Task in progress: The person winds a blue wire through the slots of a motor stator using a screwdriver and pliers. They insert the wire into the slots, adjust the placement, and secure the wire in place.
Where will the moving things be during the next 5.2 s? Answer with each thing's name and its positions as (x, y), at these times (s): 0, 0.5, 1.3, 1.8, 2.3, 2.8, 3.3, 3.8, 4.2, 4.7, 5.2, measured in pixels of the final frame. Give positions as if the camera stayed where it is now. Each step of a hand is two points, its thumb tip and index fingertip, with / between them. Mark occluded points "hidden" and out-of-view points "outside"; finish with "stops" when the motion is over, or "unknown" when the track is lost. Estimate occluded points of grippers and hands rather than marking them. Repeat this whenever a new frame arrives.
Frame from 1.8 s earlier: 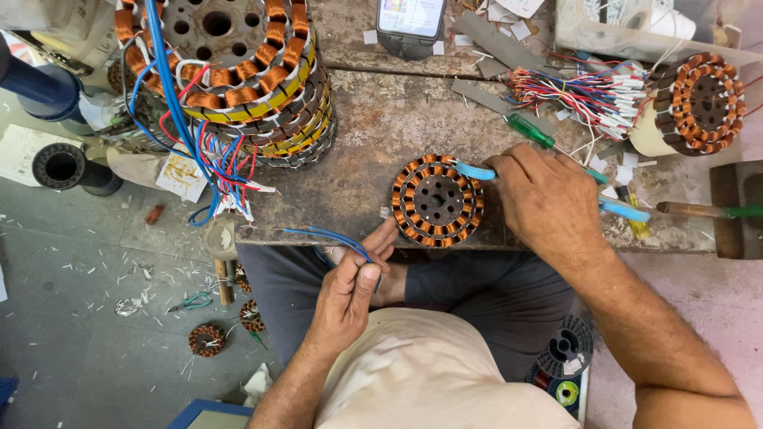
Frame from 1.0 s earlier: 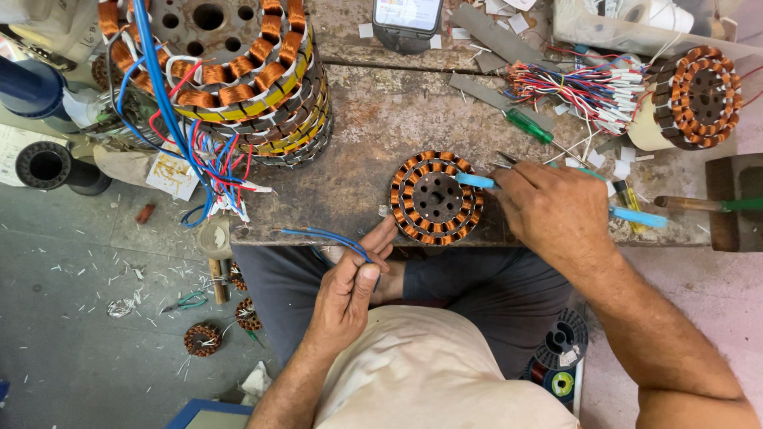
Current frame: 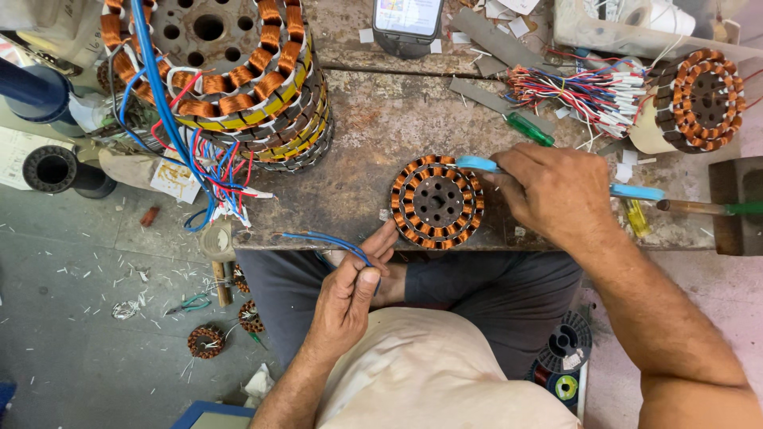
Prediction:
blue-handled scissors: (556, 180) (549, 192) (543, 200) (528, 203) (527, 208) (529, 210) (523, 212) stops
left hand: (374, 271)/(388, 268) (374, 271)/(387, 268) (375, 272)/(388, 272) (376, 272)/(389, 272) (376, 274)/(392, 266) (376, 275)/(391, 269) (377, 275)/(393, 245) (378, 275)/(394, 259) (377, 275)/(393, 252) (377, 275)/(389, 239) (378, 275)/(389, 239)
right hand: (495, 178)/(502, 167) (495, 183)/(492, 169) (489, 190)/(480, 171) (477, 191)/(472, 176) (476, 197)/(466, 174) (477, 202)/(466, 179) (470, 205)/(456, 182) (473, 205)/(457, 182) (466, 205)/(454, 184) (470, 212)/(452, 191) (466, 206)/(452, 189)

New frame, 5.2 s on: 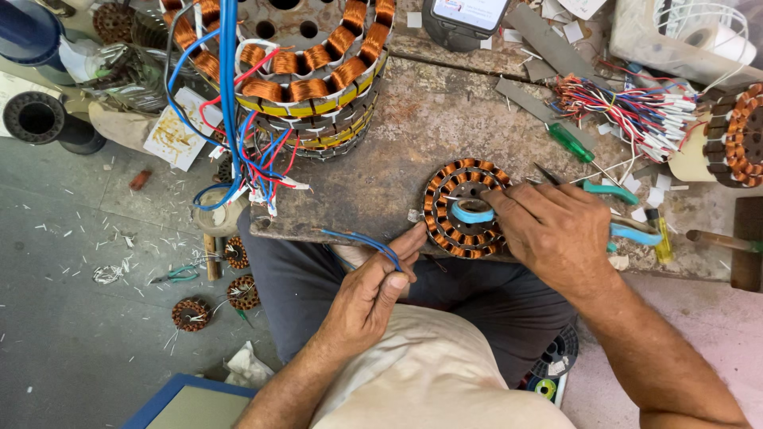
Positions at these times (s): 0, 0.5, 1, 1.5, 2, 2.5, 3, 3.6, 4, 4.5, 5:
blue-handled scissors: (553, 222) (553, 226) (552, 227) (585, 201) (564, 189) stops
blue lead wire: (389, 254) (388, 251) (388, 252) (381, 262) (391, 320) (439, 311) (382, 283) (392, 281) (391, 285) (394, 286) (400, 283)
blue lead wire: (392, 253) (392, 250) (391, 251) (384, 262) (397, 320) (480, 325) (572, 282) (549, 287) (532, 277) (533, 281) (537, 276)
left hand: (404, 275)/(416, 237) (404, 272)/(416, 261) (403, 274)/(412, 273) (400, 283)/(404, 281) (420, 340)/(421, 330) (445, 345)/(453, 323) (376, 305)/(371, 285) (379, 299)/(381, 284) (380, 302)/(382, 287) (382, 303)/(383, 285) (387, 301)/(389, 285)
right hand: (498, 211)/(488, 192) (500, 227)/(484, 202) (496, 228)/(482, 207) (537, 178)/(553, 152) (511, 275)/(529, 264) (484, 347)/(496, 316) (569, 295)/(580, 280) (544, 295)/(560, 281) (527, 286)/(543, 271) (530, 292)/(546, 277) (535, 288)/(552, 272)

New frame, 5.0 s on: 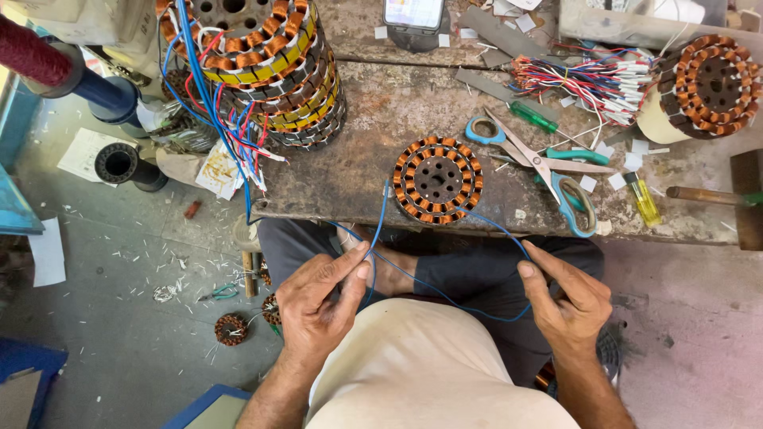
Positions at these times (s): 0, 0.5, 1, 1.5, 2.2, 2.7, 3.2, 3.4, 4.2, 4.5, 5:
blue lead wire: (372, 244) (370, 243) (371, 245) (367, 240) (347, 217) (364, 192) (368, 179) (370, 180) (371, 178) (370, 179) (362, 188)
blue lead wire: (523, 249) (526, 250) (532, 267) (532, 281) stops
left hand: (364, 264)/(359, 243) (361, 263)/(358, 241) (364, 260)/(360, 240) (359, 257)/(356, 237) (337, 233)/(335, 214) (353, 205)/(356, 191) (357, 189)/(363, 177) (357, 192)/(363, 179) (359, 188)/(364, 178) (358, 187)/(363, 177) (349, 198)/(354, 187)
right hand: (524, 262)/(536, 242) (525, 262)/(538, 243) (533, 275)/(542, 260) (535, 289)/(542, 274) (541, 292)/(549, 277) (541, 296)/(550, 281) (542, 297)/(551, 282) (542, 297)/(551, 281) (543, 293)/(551, 279) stops

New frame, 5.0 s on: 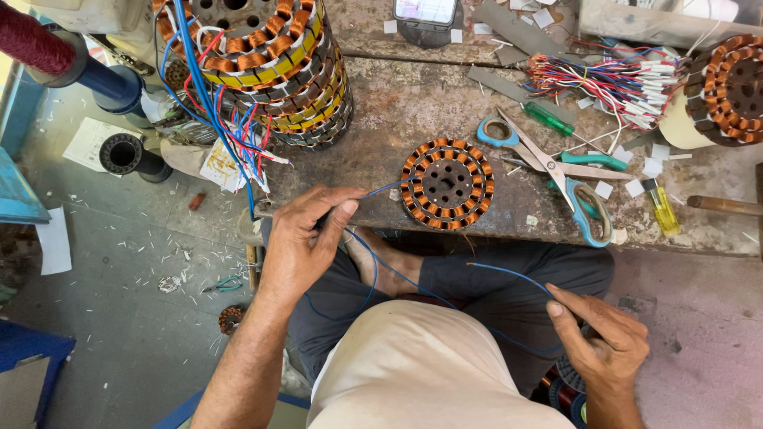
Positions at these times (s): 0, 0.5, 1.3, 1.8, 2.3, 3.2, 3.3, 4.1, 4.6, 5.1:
blue lead wire: (367, 194) (366, 194) (363, 196) (364, 199) (363, 205) stops
blue lead wire: (547, 292) (547, 293) (547, 291) (548, 290) (548, 290) (548, 289) (548, 289) (560, 295) (573, 260) (574, 245)
left hand: (354, 205)/(359, 193) (353, 204)/(359, 193) (349, 205)/(354, 194) (351, 207)/(356, 199) (351, 214)/(356, 203) stops
right hand: (552, 301)/(562, 285) (552, 302)/(561, 288) (552, 302)/(562, 286) (552, 301)/(561, 284) (552, 300)/(561, 285) (552, 299)/(562, 284) (553, 299)/(562, 283) (565, 303)/(575, 286) (574, 270)/(589, 254) (575, 256)/(590, 238)

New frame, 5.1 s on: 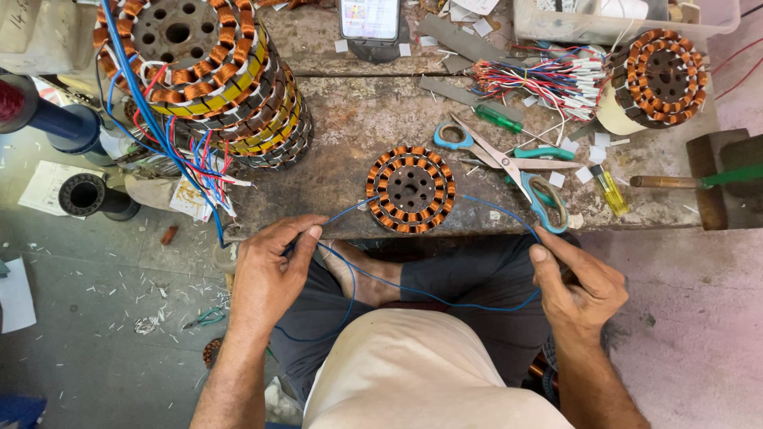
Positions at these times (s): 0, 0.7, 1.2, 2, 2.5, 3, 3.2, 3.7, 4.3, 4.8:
blue lead wire: (534, 235) (535, 223) (527, 221) stops

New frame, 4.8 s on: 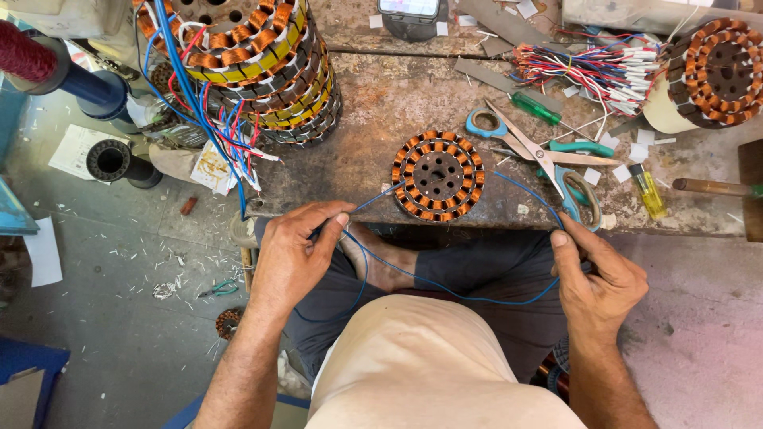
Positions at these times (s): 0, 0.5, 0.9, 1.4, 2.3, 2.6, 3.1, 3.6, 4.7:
round copper-wound motor stator: (438, 175) (438, 175) (438, 175) (438, 175) (438, 175) (438, 175) (435, 177) (475, 179) (458, 167)
blue lead wire: (356, 209) (354, 199) (354, 192) (356, 194) (358, 270) (308, 235) (319, 223) (373, 169) (373, 141)
blue lead wire: (559, 219) (559, 220) (560, 221) (560, 222) (388, 277) (356, 255) (355, 255) (378, 182) (378, 151)
left hand: (343, 217)/(348, 206) (341, 209)/(345, 198) (342, 203)/(345, 191) (345, 204)/(347, 192) (376, 284)/(400, 279) (328, 246)/(348, 249) (354, 221)/(356, 253) (422, 192)/(437, 151) (427, 160)/(426, 109)
right hand: (558, 232)/(569, 214) (558, 234)/(569, 216) (558, 235)/(570, 217) (558, 235)/(571, 217) (393, 306)/(400, 285) (428, 252)/(456, 226) (437, 229)/(450, 194) (506, 202)/(514, 171) (501, 153)/(492, 150)

